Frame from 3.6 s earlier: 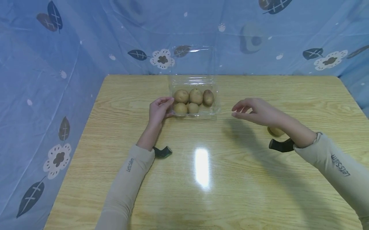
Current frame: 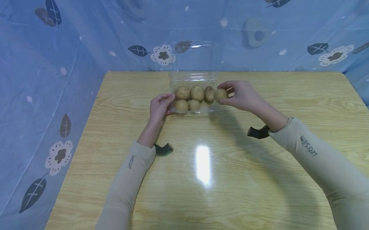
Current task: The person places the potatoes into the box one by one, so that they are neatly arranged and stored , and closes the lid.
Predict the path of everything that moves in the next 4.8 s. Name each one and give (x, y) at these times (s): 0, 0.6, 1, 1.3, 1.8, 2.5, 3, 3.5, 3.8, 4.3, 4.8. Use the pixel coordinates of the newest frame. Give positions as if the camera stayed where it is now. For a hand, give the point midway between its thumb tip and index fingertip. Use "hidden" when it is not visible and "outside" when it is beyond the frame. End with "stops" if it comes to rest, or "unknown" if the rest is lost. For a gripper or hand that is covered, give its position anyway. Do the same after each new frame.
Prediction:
round yellow-brown potato: (221, 95) (210, 101) (207, 102) (205, 104) stops
clear plastic box with hinged lid: (195, 88) (195, 88) (195, 88) (195, 88) (195, 88) (195, 88) (196, 86) (198, 93) (196, 95) stops
left hand: (175, 95) (174, 95) (174, 95) (174, 95) (174, 95) (167, 70) (166, 49) (171, 85) (171, 98) (175, 107) (174, 110)
right hand: (220, 95) (208, 101) (205, 103) (206, 102) (206, 102) (218, 70) (223, 59) (228, 84) (225, 98) (224, 102) (223, 110)

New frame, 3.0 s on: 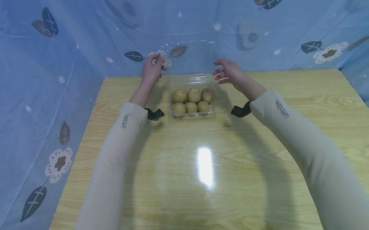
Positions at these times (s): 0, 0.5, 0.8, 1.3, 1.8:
clear plastic box with hinged lid: (191, 88) (194, 95) stops
left hand: (161, 53) (167, 88) (168, 101) (171, 110) (171, 113)
right hand: (217, 61) (223, 86) (221, 99) (220, 103) (220, 111)

